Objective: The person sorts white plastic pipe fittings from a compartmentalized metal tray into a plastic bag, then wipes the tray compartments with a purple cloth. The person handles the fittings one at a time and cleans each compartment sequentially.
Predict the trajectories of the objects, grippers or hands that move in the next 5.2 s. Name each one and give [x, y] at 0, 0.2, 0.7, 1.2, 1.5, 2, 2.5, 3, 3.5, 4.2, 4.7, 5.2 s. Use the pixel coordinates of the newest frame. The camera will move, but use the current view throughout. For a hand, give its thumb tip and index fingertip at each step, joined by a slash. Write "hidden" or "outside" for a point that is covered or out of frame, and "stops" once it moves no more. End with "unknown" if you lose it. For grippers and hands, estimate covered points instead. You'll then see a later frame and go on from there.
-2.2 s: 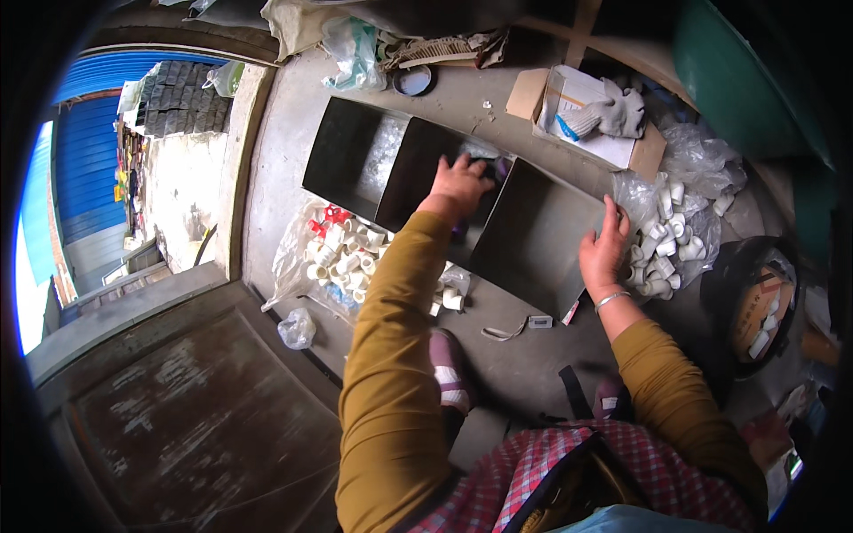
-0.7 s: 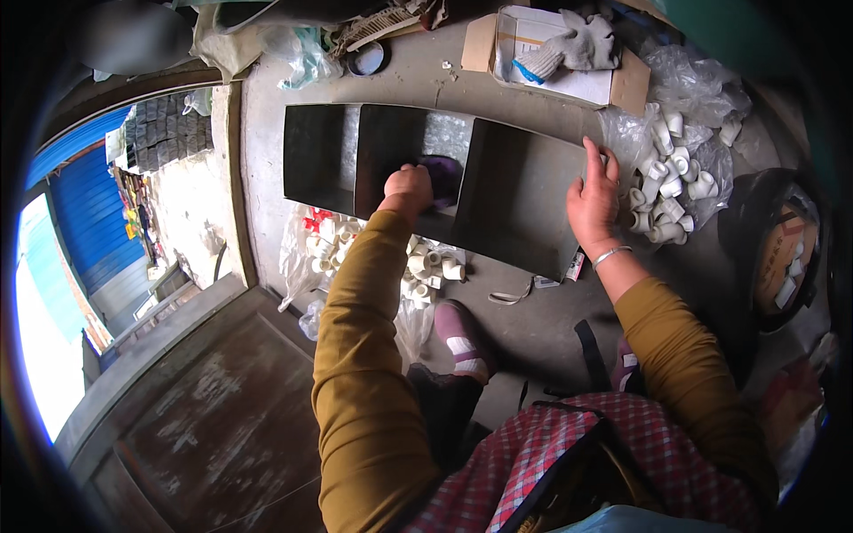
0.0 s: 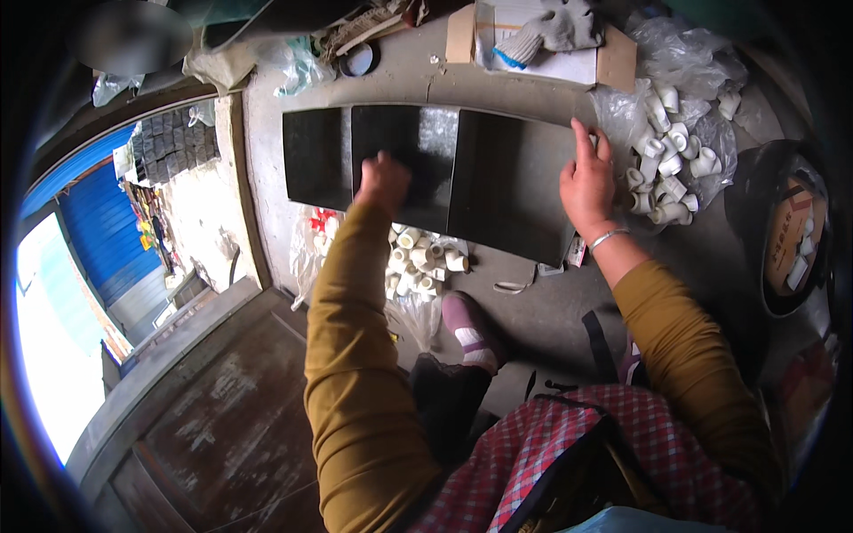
three-compartment metal tray: [416, 171] [414, 169] [420, 171] [406, 170] [406, 170] [419, 166] [420, 159] [420, 161] [425, 160] stops
purple and grey cloth: [417, 179] [427, 195] [435, 125] [579, 161] [541, 181] [571, 162] [517, 127] [517, 155] [569, 186] [549, 241] [580, 207] [554, 146]
left hand: [397, 182]/[393, 183] [421, 204]/[423, 198] [427, 139]/[412, 120] [577, 175]/[573, 145] [495, 186]/[488, 160] [477, 213]/[461, 215] [483, 215]/[467, 212] stops
right hand: [574, 164]/[574, 123] [572, 162]/[572, 120] [568, 162]/[571, 121] [606, 164]/[616, 132] [537, 191]/[538, 149] [578, 181]/[573, 168] [529, 155]/[531, 148] [528, 162]/[519, 152] [587, 187]/[588, 183] [574, 242]/[571, 239] [566, 253]/[569, 248] [558, 173]/[544, 148]

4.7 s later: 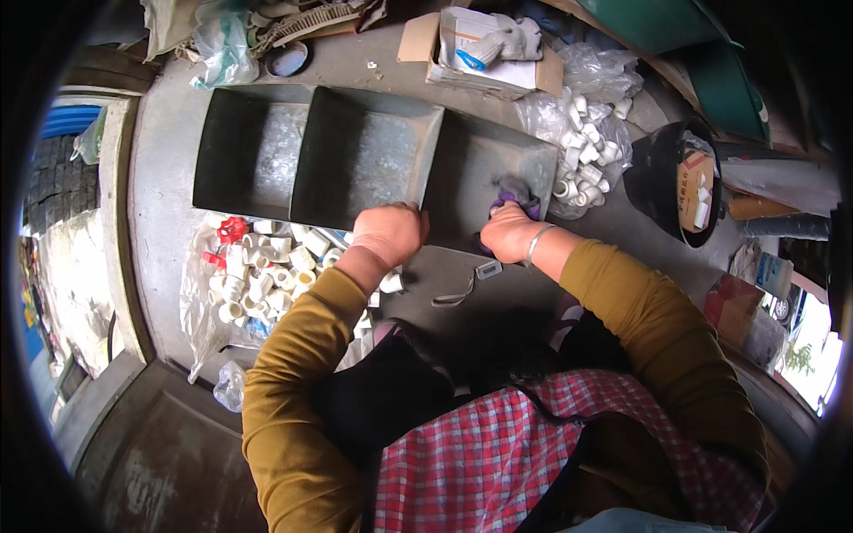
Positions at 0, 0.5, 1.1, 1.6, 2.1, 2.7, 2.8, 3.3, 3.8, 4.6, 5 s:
three-compartment metal tray: [371, 160] [371, 157] [372, 161] [370, 160] [372, 160] [388, 152] [389, 152] [397, 149] [388, 156] [401, 154] [397, 154]
purple and grey cloth: [512, 204] [477, 153] [445, 197] [457, 175] [474, 210] [481, 168] [476, 165] [478, 164] [469, 166] [426, 170] [473, 201]
left hand: [425, 213]/[405, 220] [425, 216]/[406, 224] [429, 219]/[405, 224] [429, 216]/[405, 224] [424, 211]/[402, 221] [464, 189]/[470, 155] [466, 196]/[460, 141] [490, 179]/[460, 136] [480, 208]/[491, 196] [439, 204]/[432, 205] [477, 189]/[475, 185]
right hand: [505, 249]/[504, 245] [481, 178]/[465, 156] [461, 212]/[456, 210] [467, 167]/[463, 163] [494, 198]/[482, 179] [523, 150]/[520, 141] stops

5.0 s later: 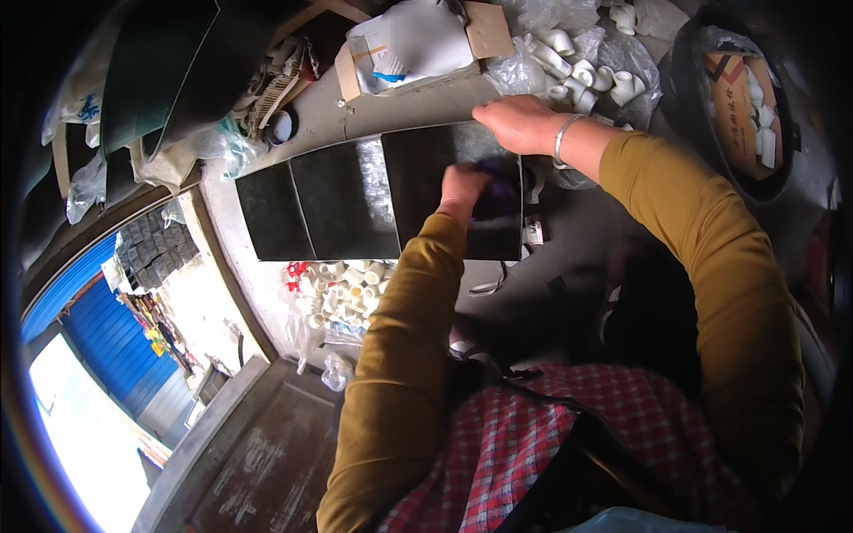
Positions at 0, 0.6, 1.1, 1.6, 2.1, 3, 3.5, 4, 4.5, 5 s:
three-compartment metal tray: [363, 197] [357, 198] [355, 203] [349, 206] [359, 199] [363, 210] [363, 210] [347, 180] [344, 166] [350, 169]
purple and grey cloth: [490, 187] [396, 209] [382, 177] [393, 171] [388, 219] [374, 180] [610, 199] [677, 233] [677, 231] [637, 185]
left hand: [489, 175]/[489, 169] [381, 202]/[400, 183] [369, 157]/[349, 158] [412, 155]/[405, 137] [385, 214]/[393, 208] [330, 154]/[351, 108] [398, 203]/[377, 195] [382, 175]/[368, 182] [374, 154]/[368, 174] [394, 190]/[388, 180]
right hand: [501, 125]/[491, 123] [513, 115]/[494, 112] [512, 119]/[496, 114] [509, 119]/[491, 114] [515, 116]/[502, 112] [461, 101]/[465, 103] [630, 160]/[601, 161] [692, 204]/[669, 201] [699, 200]/[679, 200] [650, 148]/[629, 154]

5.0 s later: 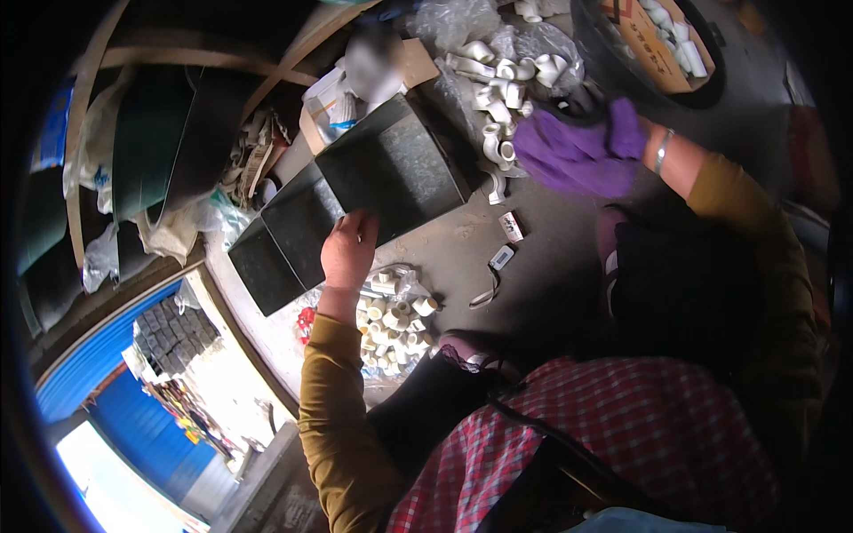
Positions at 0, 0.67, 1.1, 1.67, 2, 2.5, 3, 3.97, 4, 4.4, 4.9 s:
three-compartment metal tray: [327, 207] [335, 208] [298, 213] [278, 218] [283, 214] [291, 240] [315, 238] [328, 220] stops
purple and grey cloth: [580, 144] [519, 104] [455, 101] [364, 145] [413, 194] [420, 229] [605, 234] [518, 241] [515, 244] [288, 287] [302, 376]
left hand: [372, 221]/[366, 215] [353, 224]/[346, 229] [294, 259]/[294, 253] [292, 257]/[290, 253] [293, 254]/[290, 245] [330, 232]/[328, 237] [354, 228]/[351, 233] [495, 238]/[448, 137] [497, 242]/[459, 143] [269, 308]/[277, 272] [265, 405]/[281, 361]
right hand: [578, 106]/[561, 119] [537, 72]/[518, 79] [472, 57]/[436, 71] [360, 104]/[348, 116] [402, 138]/[393, 155] [375, 207]/[369, 172] [658, 173]/[568, 104] [478, 205]/[456, 180] [469, 210]/[450, 196] [490, 211]/[471, 175] [516, 233]/[487, 208]

